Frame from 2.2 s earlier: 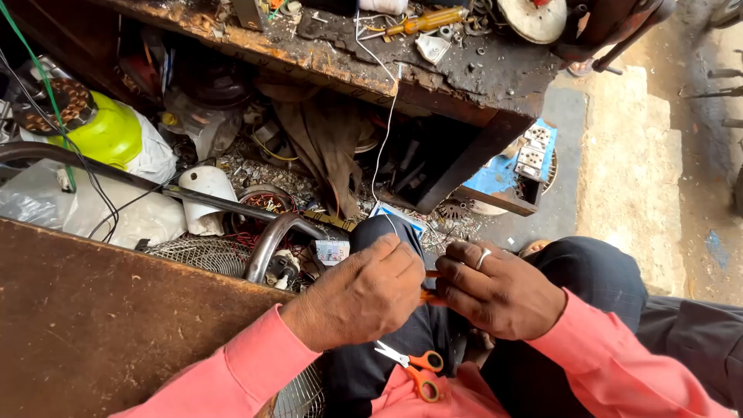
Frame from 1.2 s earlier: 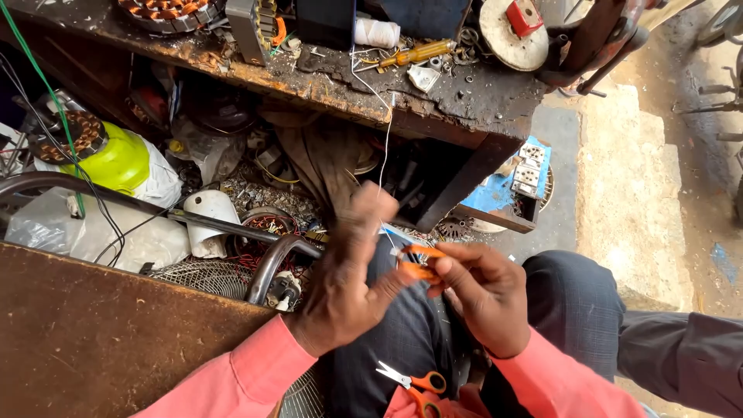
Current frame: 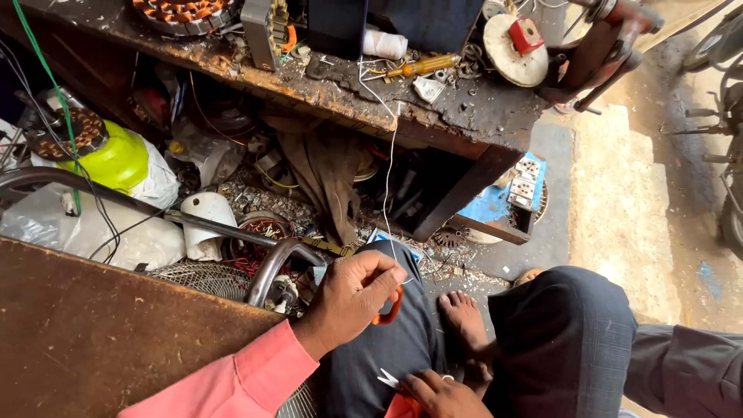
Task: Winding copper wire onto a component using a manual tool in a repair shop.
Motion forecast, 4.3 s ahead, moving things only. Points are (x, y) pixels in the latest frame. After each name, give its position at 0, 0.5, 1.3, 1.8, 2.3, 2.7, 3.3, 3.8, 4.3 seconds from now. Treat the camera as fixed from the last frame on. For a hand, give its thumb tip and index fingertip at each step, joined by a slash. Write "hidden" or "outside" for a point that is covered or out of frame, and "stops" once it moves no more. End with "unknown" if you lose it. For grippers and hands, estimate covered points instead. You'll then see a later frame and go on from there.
small copper wire coil: (389, 308) (377, 329) (372, 342) (412, 267) (463, 242) (449, 263) (467, 269) (484, 253) (474, 252)
orange-handled scissors: (397, 384) (478, 326) (469, 285) hidden hidden hidden hidden (452, 406) (452, 406)
white tying thread: (389, 174) (381, 171) (368, 167) (433, 165) stops
left hand: (400, 272)/(401, 278) (401, 295)/(401, 307) (403, 317)/(403, 327) (412, 254)/(414, 227) (434, 234)/(440, 211) (437, 255)/(437, 228) (456, 253)/(447, 228) (436, 223)/(399, 166) (487, 296)/(450, 212)
right hand: (425, 399)/(414, 376) (505, 356)/(452, 313) (504, 302)/(452, 283) (444, 305)/(444, 295) (501, 258)/(482, 245) (477, 272)/(472, 269) (505, 266)/(492, 246) (505, 256)/(497, 240) (502, 252)/(489, 240)

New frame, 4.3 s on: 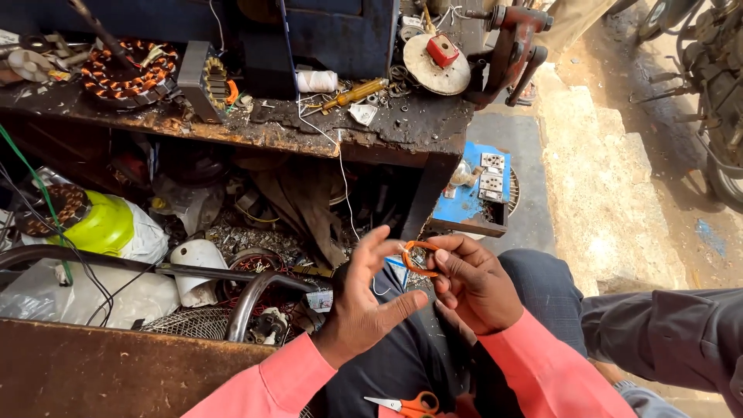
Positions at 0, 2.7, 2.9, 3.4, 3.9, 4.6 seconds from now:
small copper wire coil: (420, 258) hidden outside hidden hidden hidden
red former block: (442, 50) (442, 50) hidden hidden hidden (470, 17)
round cream disc, first: (435, 65) (435, 65) (435, 65) (466, 73) (471, 10) outside
left hand: (423, 297)/(385, 228) outside (451, 57)/(453, 43) (455, 104)/(457, 59) (461, 42)/(449, 42) (487, 8)/(476, 6)
right hand: (444, 254)/(433, 244) (446, 247)/(442, 215) (552, 34)/(569, 11) (525, 17)/(524, 2) (528, 17)/(526, 3) (502, 42)/outside

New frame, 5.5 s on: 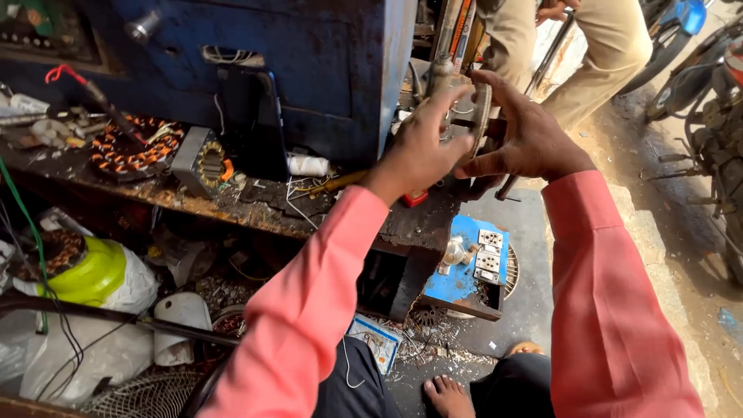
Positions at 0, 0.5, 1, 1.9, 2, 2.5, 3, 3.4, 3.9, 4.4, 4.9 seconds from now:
red former block: (414, 197) (414, 197) (421, 174) (434, 130) (435, 125) (462, 130) (467, 123) stops
round cream disc, first: (477, 121) (440, 123) (323, 181) (351, 196) (351, 196) (351, 196) (363, 200) (361, 205) (423, 115) (429, 122) (423, 123)
round cream disc, second: (484, 123) (475, 120) (470, 131) (469, 131) (469, 130) (472, 127) (473, 127) (472, 129) (474, 121) stops
left hand: (471, 140)/(466, 85) (470, 129)/(461, 85) (400, 216)/(397, 160) (430, 168)/(429, 149) (439, 128)/(425, 107) (468, 117)/(469, 116) (379, 225)/(377, 208) (374, 214)/(375, 212) (446, 131)/(447, 113) (464, 158)/(460, 102) (428, 161)/(435, 150)
right hand: (463, 175)/(476, 71) (459, 173)/(466, 78) (458, 171)/(466, 86) (457, 171)/(462, 88) (458, 173)/(464, 88) (455, 169)/(465, 87) (458, 170)/(467, 85) (456, 171)/(467, 87) (462, 170)/(467, 88) (446, 174)/(465, 81) (448, 166)/(462, 86)

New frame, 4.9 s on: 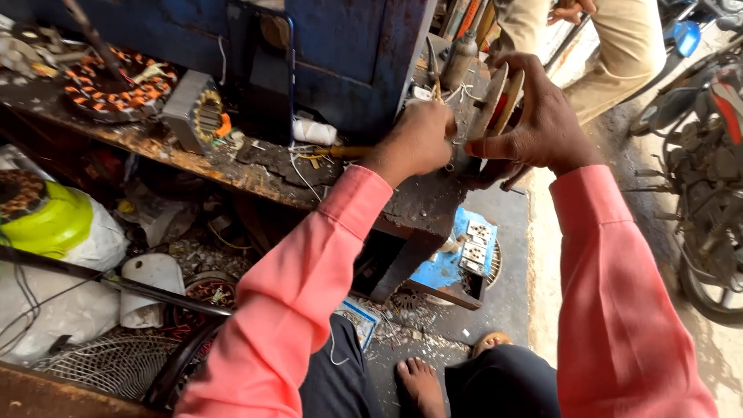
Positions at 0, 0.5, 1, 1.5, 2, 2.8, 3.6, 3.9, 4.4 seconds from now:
round cream disc, first: (490, 102) (483, 100) (484, 103) (488, 100) (490, 100) (496, 103) (518, 94) (514, 99) (505, 100)
left hand: (445, 144)/(452, 133) (474, 103)/(473, 95) (478, 108)/(483, 95) (476, 89)/(463, 100) (480, 98)/(488, 93) (485, 108)/(480, 107) (486, 122)/(481, 122) (471, 115)/(476, 111) (477, 114)/(478, 110)
right hand: (473, 153)/(499, 66) (473, 153)/(498, 62) (472, 154)/(501, 65) (475, 151)/(502, 65) (478, 150)/(503, 62) (477, 159)/(506, 66) (498, 155)/(517, 63) (490, 156)/(513, 71) (488, 154)/(509, 70)

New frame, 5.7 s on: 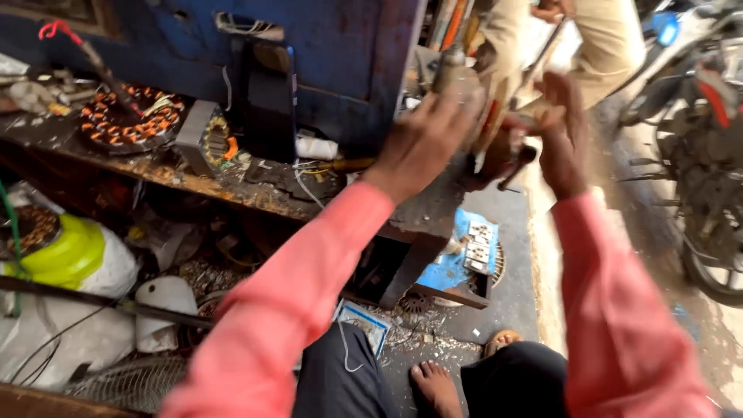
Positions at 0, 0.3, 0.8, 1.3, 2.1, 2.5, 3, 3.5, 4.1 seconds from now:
thin copper wire strand: hidden hidden hidden hidden hidden hidden hidden (331, 340) (327, 323)
left hand: (446, 121)/(472, 95) (387, 227)/(376, 228) (306, 342)/(300, 326) (177, 252)/(158, 229) (156, 265)/(134, 261) (1, 160)/outside outside (277, 263)/(309, 270) (246, 259)/(278, 252)
right hand: (545, 111)/(547, 74) (499, 212)/(503, 224) (463, 285)/(466, 252) (438, 369)/(436, 316) (442, 380)/(442, 324) (452, 386)/(448, 332) (437, 380)/(433, 332) (320, 380)/(309, 343) outside/(680, 399)

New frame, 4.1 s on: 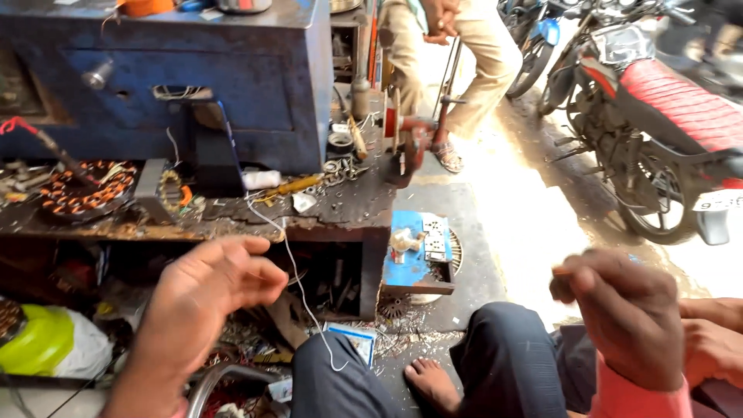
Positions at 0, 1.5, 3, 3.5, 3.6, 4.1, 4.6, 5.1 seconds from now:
thin copper wire strand: (297, 279) hidden (405, 106) (405, 107) (406, 104) (411, 93) (408, 113) (399, 167)
left hand: (228, 249)/(253, 244) (455, 332)/(450, 293) (374, 114)/(380, 115) (381, 122)/(381, 123) (383, 125)/(381, 128) (371, 109)/(376, 87) (378, 117)/(394, 70) (388, 143)/(390, 140)
right hand: (577, 276)/(559, 270) (440, 291)/(424, 305) (407, 107)/(410, 108) (406, 109)/(409, 110) (409, 108)/(412, 109) (417, 83)/(417, 87) (413, 116)/(412, 117) (397, 172)/(400, 168)

